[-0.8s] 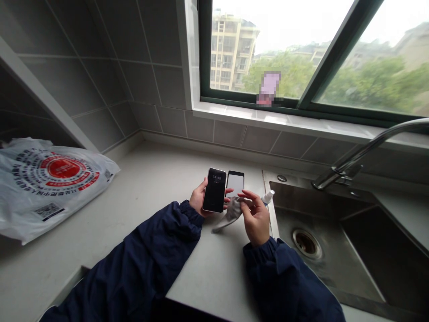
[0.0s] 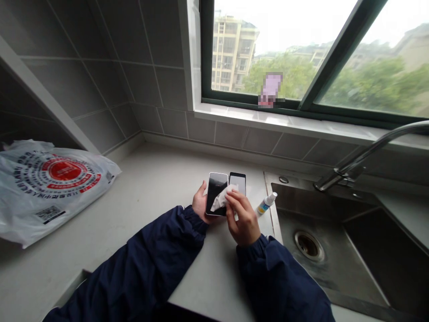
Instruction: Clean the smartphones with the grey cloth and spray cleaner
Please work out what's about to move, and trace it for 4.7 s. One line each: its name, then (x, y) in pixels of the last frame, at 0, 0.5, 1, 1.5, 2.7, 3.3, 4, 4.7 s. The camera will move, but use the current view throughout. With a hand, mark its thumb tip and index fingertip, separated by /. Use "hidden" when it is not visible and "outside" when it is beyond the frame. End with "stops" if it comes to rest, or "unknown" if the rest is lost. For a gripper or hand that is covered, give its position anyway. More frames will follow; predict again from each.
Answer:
lilac smartphone: (217, 193) (218, 195) (224, 209) (220, 197) (222, 205) (221, 196) (218, 191) (221, 197)
grey cloth: (224, 198) (223, 193) (232, 186) (225, 190) (229, 186) (220, 192) (213, 200) (218, 197)
left hand: (208, 182)/(232, 185) (208, 182)/(231, 186) (219, 191)/(235, 184) (207, 183)/(234, 186) (212, 186)/(235, 183) (205, 182)/(233, 186) (202, 180)/(233, 186) (206, 181)/(232, 188)
right hand: (230, 207)/(223, 195) (211, 220)/(211, 196) (224, 207)/(233, 184) (211, 218)/(213, 194) (219, 210)/(225, 187) (210, 221)/(210, 198) (211, 218)/(212, 198) (211, 220)/(213, 196)

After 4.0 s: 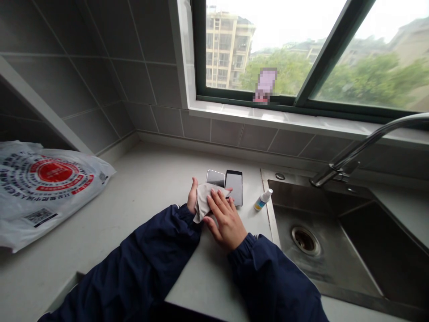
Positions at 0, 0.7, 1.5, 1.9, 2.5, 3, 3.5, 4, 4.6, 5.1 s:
lilac smartphone: (214, 189) (217, 195) hidden hidden (218, 212) (218, 211) (216, 208) (217, 209) (212, 189) (219, 204)
grey cloth: (208, 199) (213, 195) (203, 209) (208, 200) (222, 191) (223, 190) (222, 190) (221, 191) (206, 202) (218, 189)
right hand: (207, 216)/(208, 196) (207, 218)/(208, 194) (201, 227)/(197, 204) (208, 216)/(207, 194) (218, 205)/(223, 183) (220, 203)/(226, 181) unknown

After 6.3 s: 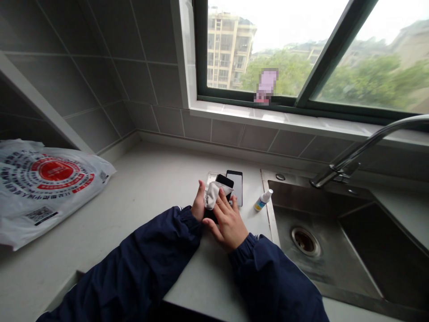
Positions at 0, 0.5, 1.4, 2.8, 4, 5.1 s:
lilac smartphone: (219, 197) (215, 192) (216, 207) (209, 186) (216, 203) (209, 190)
grey cloth: (214, 194) (208, 199) (224, 186) (203, 203) (220, 187) (210, 198)
left hand: (201, 180)/(227, 183) (196, 179)/(229, 186) (206, 180)/(229, 177) (186, 175)/(215, 176) (203, 179)/(230, 180) (189, 177)/(215, 178)
right hand: (204, 218)/(207, 195) (201, 222)/(203, 200) (221, 203)/(228, 182) (195, 232)/(195, 206) (221, 202)/(224, 185) (211, 213)/(209, 198)

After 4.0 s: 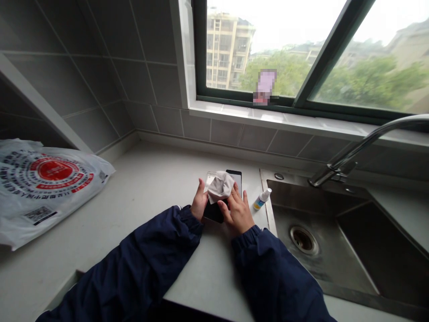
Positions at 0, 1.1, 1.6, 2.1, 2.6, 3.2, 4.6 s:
lilac smartphone: (216, 202) (209, 190) (203, 187) (207, 189) (214, 192) (217, 211) (220, 200)
grey cloth: (220, 186) (209, 197) (202, 202) (202, 206) (209, 199) (223, 187) (215, 196)
left hand: (203, 179)/(230, 180) (189, 176)/(215, 177) (182, 175)/(209, 175) (187, 177)/(215, 179) (198, 180)/(227, 189) (211, 184)/(230, 182) (205, 182)/(226, 188)
right hand: (220, 201)/(223, 185) (210, 212)/(209, 197) (202, 222)/(200, 204) (196, 229)/(196, 206) (202, 221)/(203, 199) (218, 205)/(222, 186) (210, 211)/(207, 205)

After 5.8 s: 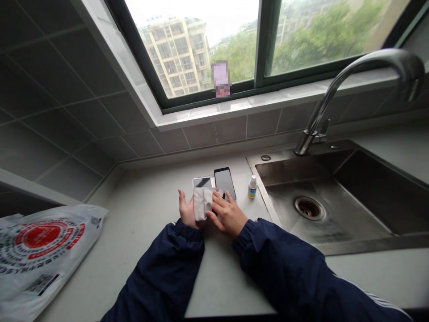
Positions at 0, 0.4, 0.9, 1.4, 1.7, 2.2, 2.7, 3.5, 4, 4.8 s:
lilac smartphone: (203, 196) (213, 212) (216, 215) (205, 195) (207, 196) (207, 198) (211, 212) (206, 196) (195, 196) (197, 195)
grey cloth: (203, 202) (211, 189) (211, 192) (203, 200) (205, 199) (205, 200) (214, 187) (204, 198) (199, 204) (199, 210)
left hand: (182, 190)/(209, 184) (195, 190)/(217, 183) (198, 192)/(215, 186) (184, 189)/(208, 186) (187, 189)/(210, 185) (185, 190)/(217, 188) (193, 192)/(216, 185) (183, 190)/(210, 185) (171, 190)/(198, 181) (171, 191)/(199, 182)
right hand: (208, 214)/(204, 203) (211, 206)/(214, 187) (208, 211)/(207, 192) (202, 222)/(199, 207) (207, 217)/(201, 203) (199, 228)/(196, 207) (207, 213)/(208, 190) (200, 226)/(198, 203) (197, 234)/(193, 212) (205, 237)/(191, 216)

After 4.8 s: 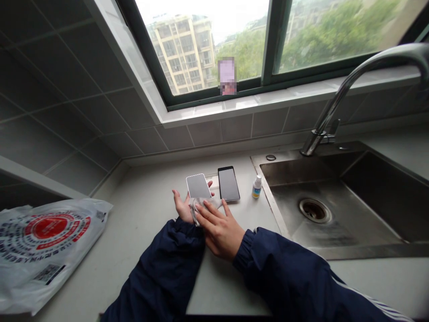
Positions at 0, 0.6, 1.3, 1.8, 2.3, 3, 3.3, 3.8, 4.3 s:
lilac smartphone: (200, 193) (212, 195) (214, 212) (214, 210) (209, 197) (196, 191) (200, 191) (205, 193) (207, 189)
grey cloth: (202, 208) (208, 199) (214, 184) (218, 182) (212, 192) (203, 206) (206, 200) (213, 195) (215, 190)
left hand: (175, 188)/(202, 181) (187, 192)/(216, 186) (194, 196)/(216, 185) (191, 198)/(218, 186) (180, 192)/(207, 181) (173, 186)/(198, 177) (177, 187)/(201, 176) (183, 187)/(208, 178) (195, 187)/(204, 178)
right hand: (208, 236)/(194, 214) (201, 228)/(200, 201) (210, 212)/(211, 186) (214, 207)/(217, 182) (209, 216)/(206, 194) (204, 226)/(198, 208) (210, 220)/(203, 203) (218, 212)/(210, 196) (219, 207)/(212, 190)

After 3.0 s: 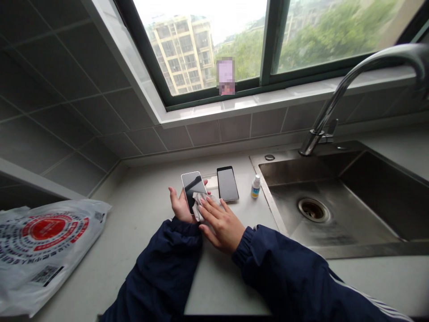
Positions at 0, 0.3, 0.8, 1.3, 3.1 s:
lilac smartphone: (196, 191) (199, 191) (205, 192) (206, 189) (196, 193)
grey cloth: (202, 206) (206, 200) (212, 195) (214, 190) (207, 225)
left hand: (172, 186)/(197, 177) (176, 187)/(200, 176) (182, 187)/(208, 178) (194, 186)/(203, 178) (174, 189)/(208, 185)
right hand: (204, 226)/(198, 208) (210, 220)/(202, 203) (217, 212)/(209, 196) (219, 207)/(211, 189) (209, 206)/(205, 211)

